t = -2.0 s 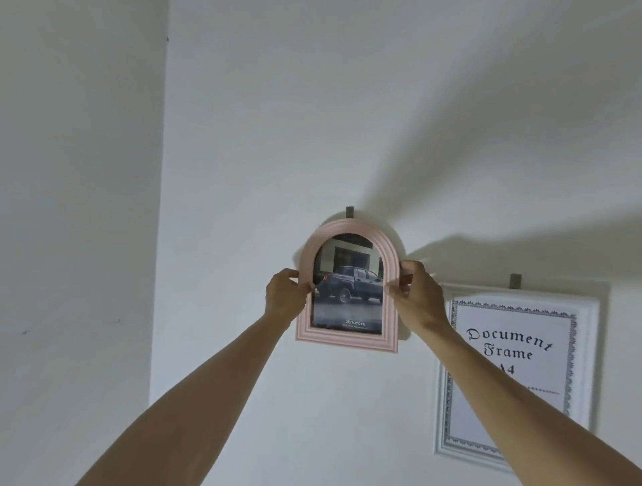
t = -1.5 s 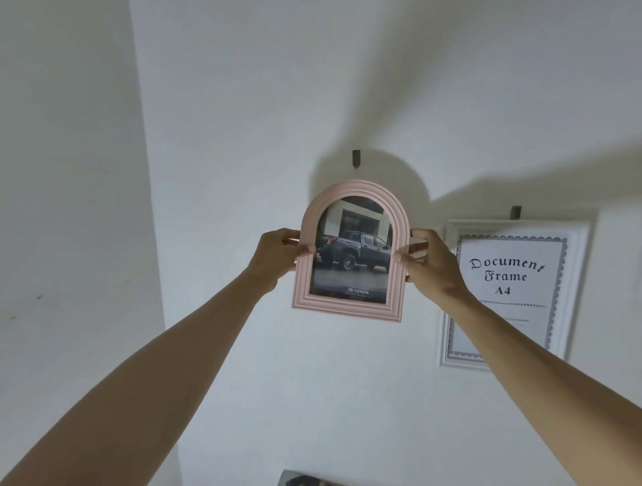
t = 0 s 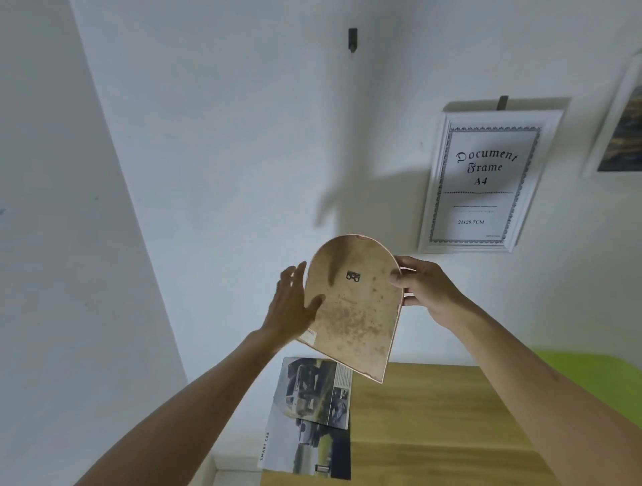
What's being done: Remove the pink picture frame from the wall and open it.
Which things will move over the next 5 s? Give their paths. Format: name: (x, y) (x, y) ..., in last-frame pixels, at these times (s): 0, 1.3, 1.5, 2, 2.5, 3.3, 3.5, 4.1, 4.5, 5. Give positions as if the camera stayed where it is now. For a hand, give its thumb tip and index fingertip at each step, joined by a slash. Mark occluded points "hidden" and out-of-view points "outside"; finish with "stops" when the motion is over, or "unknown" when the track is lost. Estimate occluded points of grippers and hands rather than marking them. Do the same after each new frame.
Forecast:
pink arched picture frame: (352, 306) (341, 356) (338, 358) (328, 336) (349, 372) (401, 401) (401, 412) (422, 424) (417, 430) (408, 435)
stained arched backing board: (352, 306) (343, 356) (343, 359) (333, 334) (358, 370) (455, 402) (482, 412) (494, 426) stops
arched dark pickup picture with stained white back: hidden hidden hidden hidden hidden (393, 402) (402, 413) (423, 424) (418, 429) (408, 431)
left hand: (324, 295)/(303, 262) (303, 350)/(302, 335) (300, 351)/(300, 336) (288, 346)/(285, 333) (317, 387)/(317, 347) (379, 415)/(362, 382) (378, 429)/(359, 395) (398, 436)/(378, 406) (392, 443)/(372, 411) (401, 450)/(370, 429)
right hand: (392, 282)/(382, 265) (364, 300)/(362, 293) (362, 302)/(363, 299) (361, 337)/(363, 328) (388, 378)/(389, 375) (495, 418)/(488, 384) (527, 426)/(517, 394) (501, 445)/(500, 424) (465, 430)/(458, 416) (431, 449)/(441, 434)

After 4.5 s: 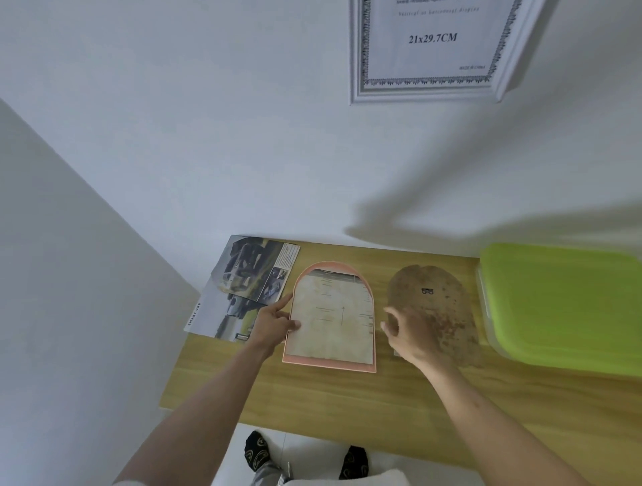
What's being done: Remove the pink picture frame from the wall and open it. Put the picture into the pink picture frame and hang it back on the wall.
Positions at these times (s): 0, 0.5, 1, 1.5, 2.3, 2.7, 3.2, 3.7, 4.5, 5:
arched dark pickup picture with stained white back: (332, 317) (327, 316) (325, 318) (328, 315) (433, 395) (526, 433) (536, 430) (529, 411) stops
left hand: (297, 328)/(290, 296) (312, 332)/(291, 310) (306, 335)/(295, 315) (291, 313)/(281, 302) (383, 391)/(383, 386) (469, 428)/(474, 424) (513, 450)/(499, 405) (501, 428)/(484, 395) (298, 321)/(287, 306) (236, 297)/(238, 280)
right hand: (383, 322)/(385, 308) (345, 334)/(365, 320) (352, 317)/(361, 310) (365, 319)/(367, 301) (477, 412)/(484, 397) (574, 447)/(577, 429) (566, 442)/(565, 416) (538, 429)/(545, 406) (334, 318)/(344, 295) (255, 297)/(265, 278)

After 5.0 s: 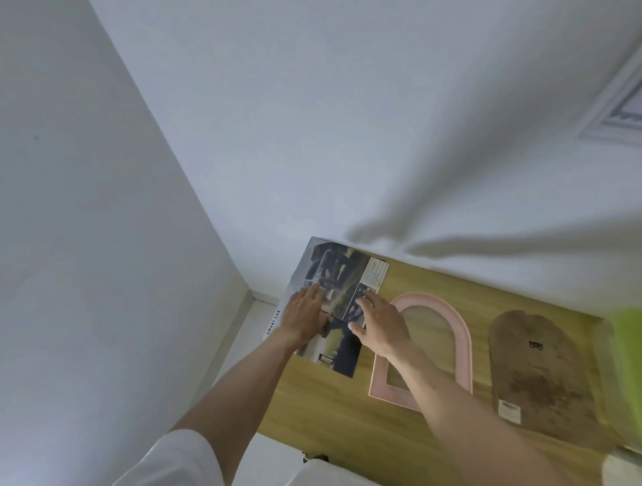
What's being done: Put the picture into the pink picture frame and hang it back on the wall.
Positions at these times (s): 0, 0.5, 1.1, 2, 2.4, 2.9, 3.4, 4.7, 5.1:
stained arched backing board: (544, 376) (544, 376) (544, 376) (544, 376) (544, 376) (544, 376) (544, 376) (541, 374) (529, 366)
arched silver truck brochure picture: (343, 282) (341, 279) (347, 273) (445, 292) (429, 342) (426, 354) (428, 354) (444, 368) (444, 368)
left hand: (326, 314)/(327, 293) (322, 311)/(323, 293) (339, 278)/(336, 266) (406, 289)/(404, 266) (392, 339)/(393, 311) (396, 355)/(385, 327) (396, 354)/(388, 326) (535, 400)/(509, 379) (504, 377)/(495, 351)
right hand: (350, 320)/(358, 298) (346, 314)/(348, 313) (375, 294)/(363, 274) (475, 318)/(496, 291) (459, 363)/(469, 332) (458, 373)/(467, 348) (461, 371)/(468, 349) (574, 415)/(592, 395) (560, 402)/(579, 394)

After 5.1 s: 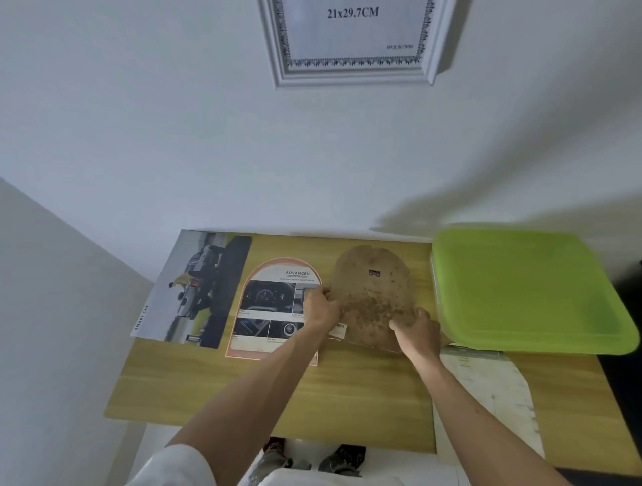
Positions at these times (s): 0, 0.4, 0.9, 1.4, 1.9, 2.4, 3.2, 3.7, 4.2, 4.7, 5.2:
pink arched picture frame: (278, 312) (278, 312) (278, 312) (278, 312) (278, 312) (278, 312) (278, 312) (274, 323) (274, 302) (241, 272) (178, 193)
stained arched backing board: (372, 299) (312, 291) (280, 307) (280, 314) (277, 317) (278, 318) (279, 319) (278, 323) (279, 301) (253, 274) hidden
arched silver truck brochure picture: (278, 310) (278, 310) hidden hidden hidden hidden hidden hidden hidden hidden (178, 187)
left hand: (336, 313)/(335, 293) (278, 307)/(278, 297) (231, 332)/(239, 312) (236, 328)/(233, 323) (234, 328)/(241, 300) (244, 314)/(265, 274) (247, 318)/(271, 271) (253, 317)/(255, 297) (232, 315)/(234, 267) (212, 285)/(228, 260) (131, 191)/(99, 132)
right hand: (391, 322)/(415, 311) (339, 326)/(342, 306) (304, 340)/(323, 312) (301, 348)/(319, 324) (298, 349)/(315, 309) (299, 351)/(293, 275) (299, 348)/(293, 278) (299, 330)/(306, 316) (299, 306)/(311, 285) (204, 224)/(231, 209) (228, 141)/(216, 85)

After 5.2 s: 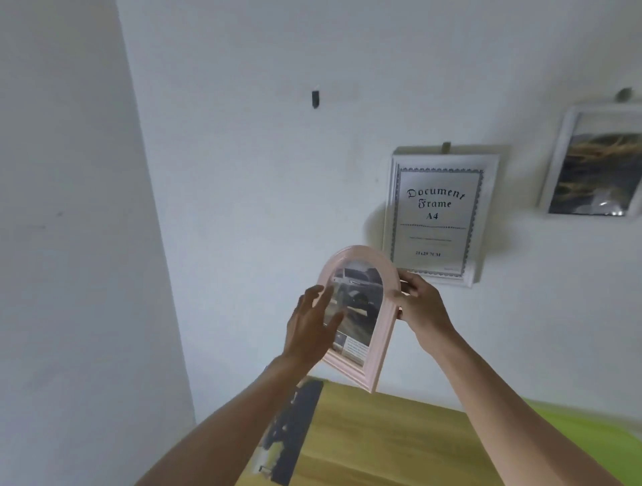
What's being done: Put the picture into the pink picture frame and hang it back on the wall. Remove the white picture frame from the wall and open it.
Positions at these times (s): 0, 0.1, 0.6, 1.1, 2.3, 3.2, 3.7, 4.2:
pink arched picture frame: (354, 316) (353, 296) (318, 206) (309, 164) (313, 160) stops
arched silver truck brochure picture: (354, 313) (352, 294) (320, 205) (310, 163) (313, 160) stops
white A4 document frame: (436, 218) (436, 218) (436, 218) (436, 218) (436, 218) (436, 218) (438, 221) (427, 230)
left hand: (342, 309)/(334, 284) (324, 277)/(308, 254) (290, 174)/(289, 169) (280, 142)/(280, 149) (283, 144)/(279, 135) (370, 165)/(355, 141) (398, 212)/(395, 202) (385, 215)/(384, 206)
right hand: (391, 295)/(389, 274) (395, 273)/(393, 255) (355, 176)/(360, 159) (337, 138)/(341, 123) (341, 140)/(343, 118) (446, 149)/(471, 129) (479, 216)/(493, 198) (476, 220)/(482, 206)

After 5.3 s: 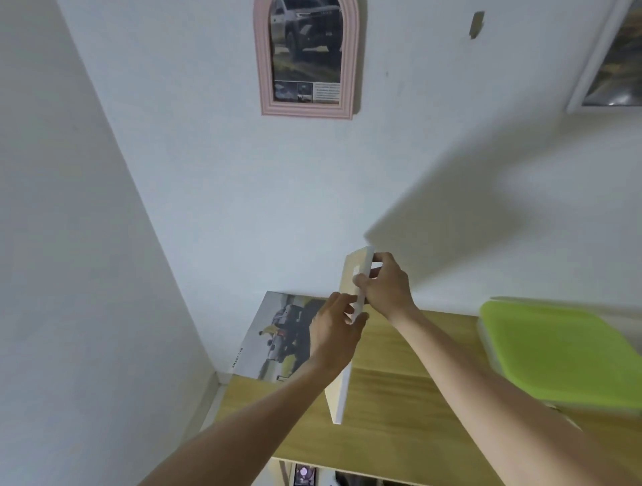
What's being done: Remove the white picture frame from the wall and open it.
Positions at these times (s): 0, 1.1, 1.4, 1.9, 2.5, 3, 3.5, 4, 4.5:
white A4 document frame: (350, 336) (365, 370) (357, 366) (361, 371) (360, 371) (359, 372) (356, 367) stops
rectangular brown backing board: (343, 336) (366, 367) (359, 361) (362, 365) (360, 367) (361, 365) (373, 351) (438, 358) (444, 359)
left hand: (367, 313)/(361, 304) (333, 344)/(326, 337) (326, 349)/(333, 344) (326, 360)/(329, 359) (328, 376)/(320, 352) (330, 376)/(319, 351) (340, 358)/(339, 350) (405, 361)/(404, 360) (415, 380)/(414, 375)
right hand: (358, 276)/(366, 262) (412, 352)/(398, 325) (404, 349)/(398, 334) (404, 357)/(397, 353) (396, 378)/(395, 377) (392, 372)/(394, 372) (402, 364)/(407, 362) (460, 377)/(471, 364) (465, 382)/(472, 369)

